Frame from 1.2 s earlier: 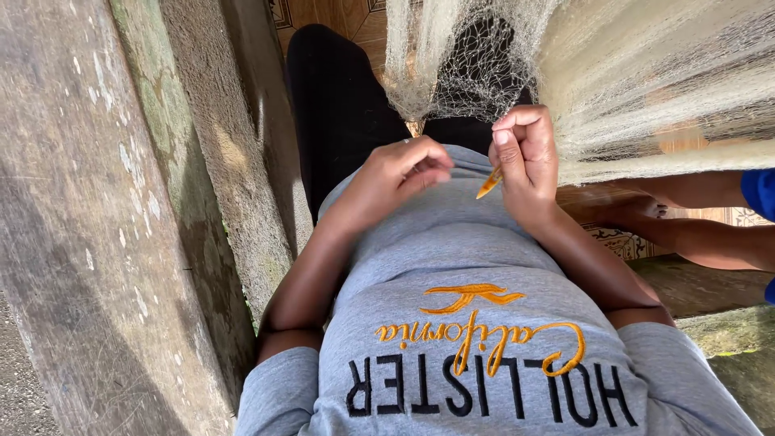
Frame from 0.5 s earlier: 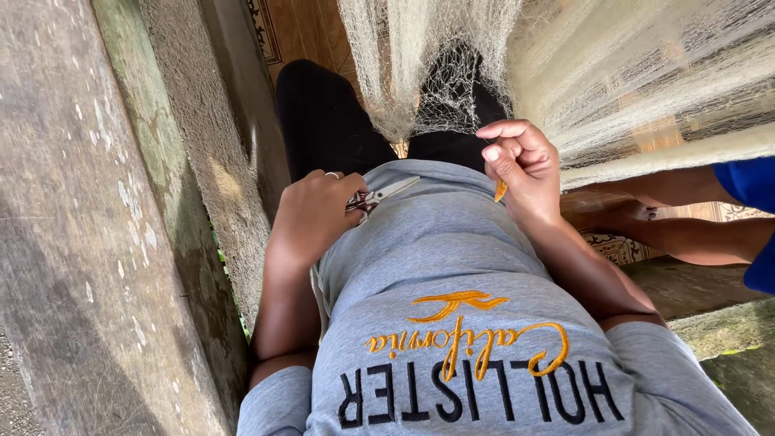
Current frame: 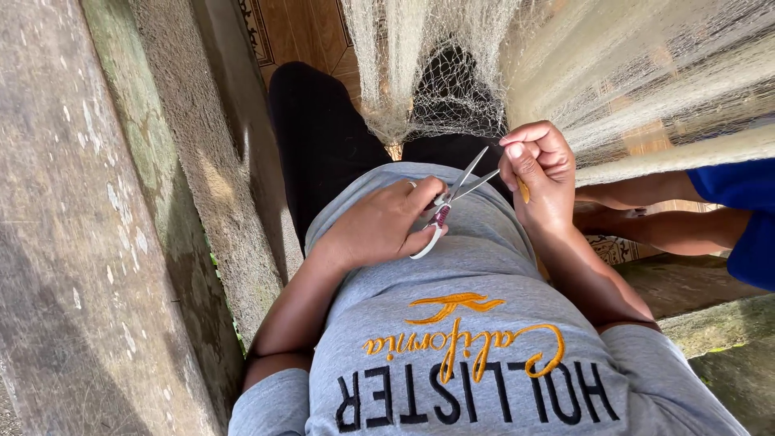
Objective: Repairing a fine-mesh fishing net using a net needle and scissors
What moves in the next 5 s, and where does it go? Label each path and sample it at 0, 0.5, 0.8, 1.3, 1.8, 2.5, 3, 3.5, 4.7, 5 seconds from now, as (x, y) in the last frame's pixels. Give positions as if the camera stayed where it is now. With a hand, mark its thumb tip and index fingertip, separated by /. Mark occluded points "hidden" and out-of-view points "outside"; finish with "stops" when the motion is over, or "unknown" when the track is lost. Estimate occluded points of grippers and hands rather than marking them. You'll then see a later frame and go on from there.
metal scissors with white and maroon handles: (448, 201) (470, 186) (472, 183) (465, 182) (459, 185) (457, 186) (446, 185) (381, 198) hidden hidden
orange net needle: (523, 189) (522, 202) (522, 205) (515, 208) (510, 213) (509, 214) (510, 209) (513, 199) (438, 162) (425, 181)
white fine-mesh fishing net: (521, 73) (523, 74) (525, 73) (522, 74) (521, 75) (520, 74) (514, 73) (507, 77) (499, 58) (496, 46)
left hand: (437, 232)/(441, 196) (456, 218)/(459, 183) (457, 211)/(462, 179) (451, 208)/(453, 181) (443, 207)/(448, 183) (439, 211)/(449, 184) (429, 208)/(436, 182) (373, 208)/(374, 198) (443, 176)/(435, 150) (424, 185)/(415, 178)
right hand: (511, 145)/(510, 143) (508, 155)/(509, 155) (509, 156)/(514, 155) (499, 159)/(501, 156) (490, 167)/(493, 162) (488, 168)/(490, 163) (490, 163)/(488, 159) (495, 152)/(492, 147) (423, 128)/(418, 128) (412, 127)/(407, 126)

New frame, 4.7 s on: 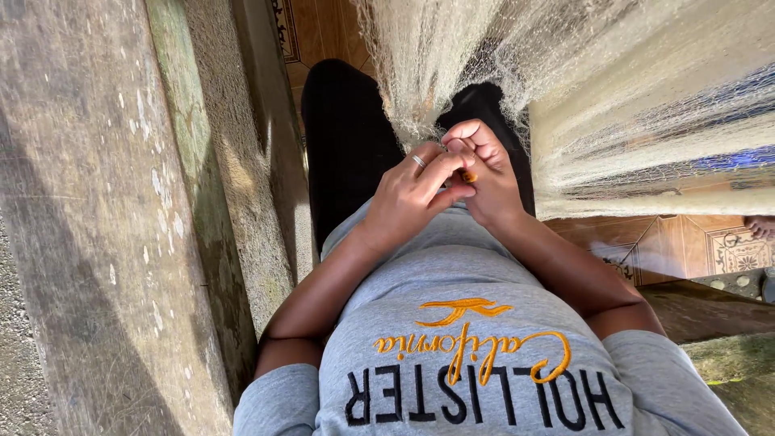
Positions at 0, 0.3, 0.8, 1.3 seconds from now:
orange net needle: (467, 176) (457, 194) (459, 205) (515, 226)
left hand: (474, 190)/(469, 165) (460, 199)/(452, 192) (444, 204)/(450, 203) (491, 216)/(474, 226)
right hand: (457, 142)/(451, 142) (446, 141)/(441, 139) (472, 179)/(465, 176) (538, 235)/(535, 241)

